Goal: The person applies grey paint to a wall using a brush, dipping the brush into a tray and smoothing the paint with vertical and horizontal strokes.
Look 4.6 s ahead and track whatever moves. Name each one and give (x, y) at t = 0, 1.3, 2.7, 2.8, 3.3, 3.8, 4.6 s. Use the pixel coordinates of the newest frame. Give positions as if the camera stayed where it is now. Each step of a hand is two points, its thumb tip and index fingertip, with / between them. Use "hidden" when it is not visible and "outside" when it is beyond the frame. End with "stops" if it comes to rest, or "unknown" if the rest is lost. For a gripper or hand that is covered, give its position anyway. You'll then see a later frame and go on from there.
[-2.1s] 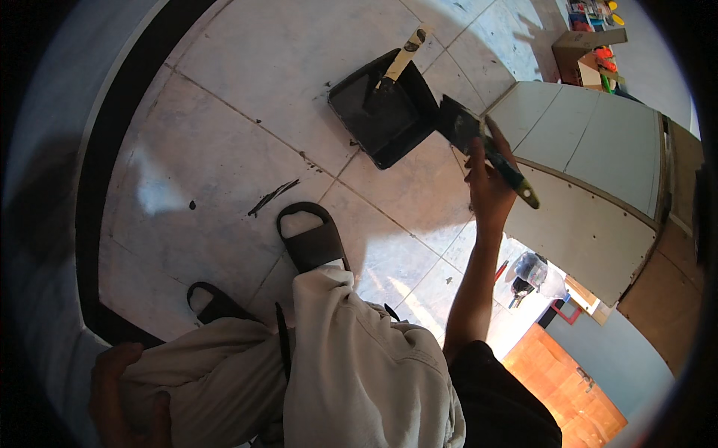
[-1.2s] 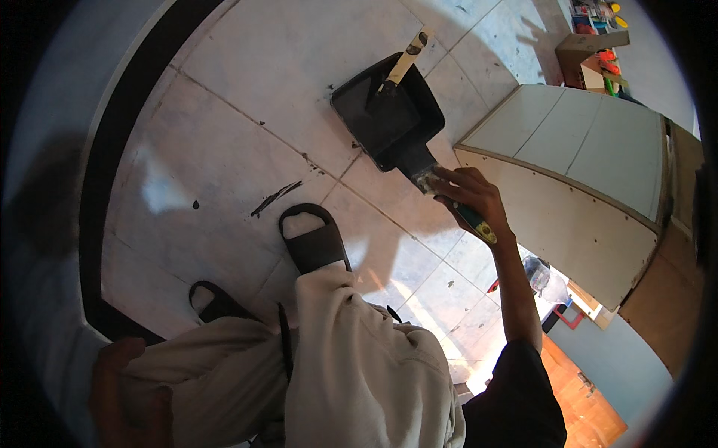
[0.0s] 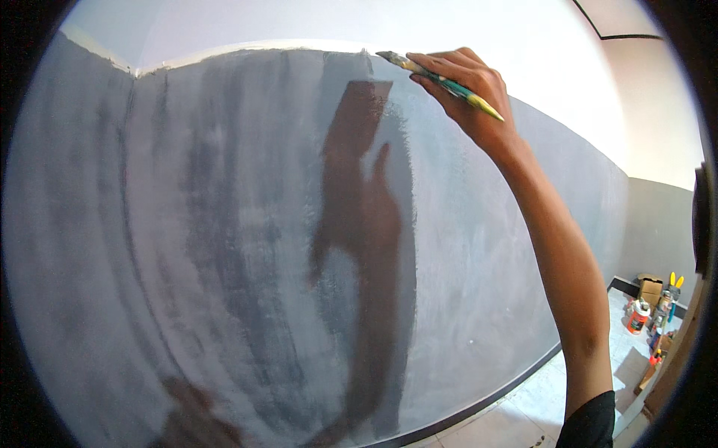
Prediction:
wide paintbrush with green and yellow handle: (432, 77) (427, 238) (420, 170) (416, 133) (404, 109) (403, 53) (447, 36)
right hand: (419, 82)/(414, 61) (426, 223)/(418, 213) (414, 179)/(403, 164) (410, 148)/(402, 136) (403, 115)/(394, 101) (388, 61)/(396, 57) (426, 38)/(434, 56)

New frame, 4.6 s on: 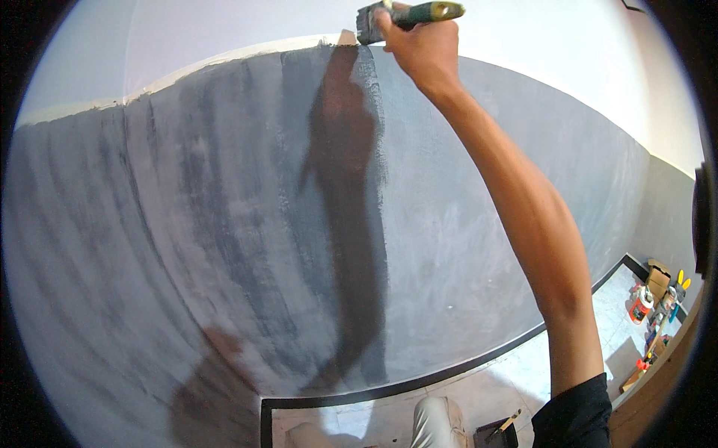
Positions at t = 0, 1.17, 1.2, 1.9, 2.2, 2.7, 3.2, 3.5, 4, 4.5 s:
wide paintbrush with green and yellow handle: (402, 17) (377, 206) (376, 204) (373, 154) (381, 206) (370, 154) (417, 363) (510, 367) (508, 443) (500, 446)
left hand: (376, 444)/(375, 439) outside outside/(379, 447) (381, 447)/(380, 444) (380, 447)/(379, 445) outside outside/(379, 447) (359, 424)/(360, 421) (363, 443)/(362, 442) outside
right hand: (375, 24)/(390, 39) (373, 213)/(364, 201) (372, 214)/(364, 202) (379, 153)/(357, 138) (376, 217)/(367, 206) (374, 151)/(356, 135) (417, 367)/(415, 357) (508, 366)/(509, 362) (502, 444)/(505, 438) (497, 446)/(500, 440)

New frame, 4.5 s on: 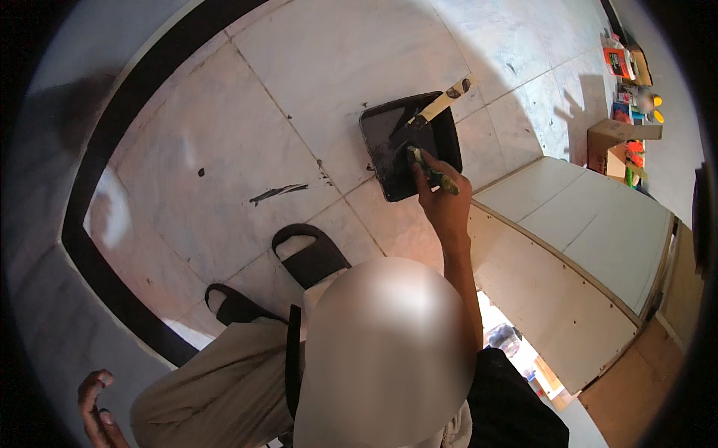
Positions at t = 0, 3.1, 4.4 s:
wide paintbrush with green and yellow handle: (426, 168) (459, 231) hidden
right hand: (420, 166)/(424, 152) (456, 239)/(449, 223) unknown

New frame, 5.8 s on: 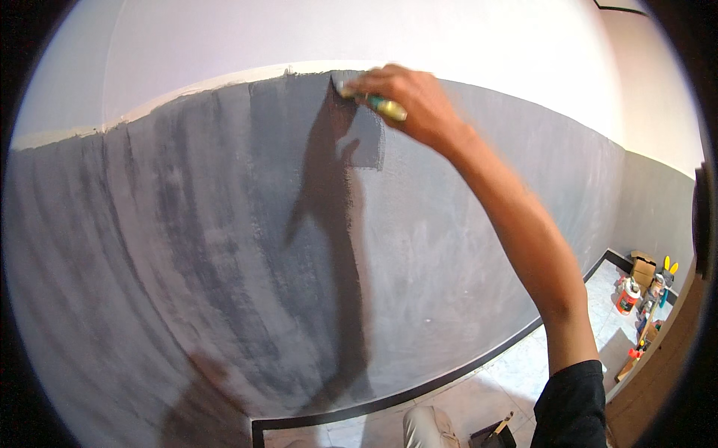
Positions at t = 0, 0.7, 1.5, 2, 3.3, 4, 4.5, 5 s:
wide paintbrush with green and yellow handle: (366, 97) (361, 86) (375, 73) (343, 94) (354, 155) (368, 267) (363, 161) (373, 263)
right hand: (370, 105)/(354, 91) (355, 94)/(343, 78) (365, 79)/(354, 64) (338, 109)/(335, 96) (366, 162)/(352, 151) (384, 263)/(366, 255) (366, 166)/(346, 150) (372, 268)/(367, 258)

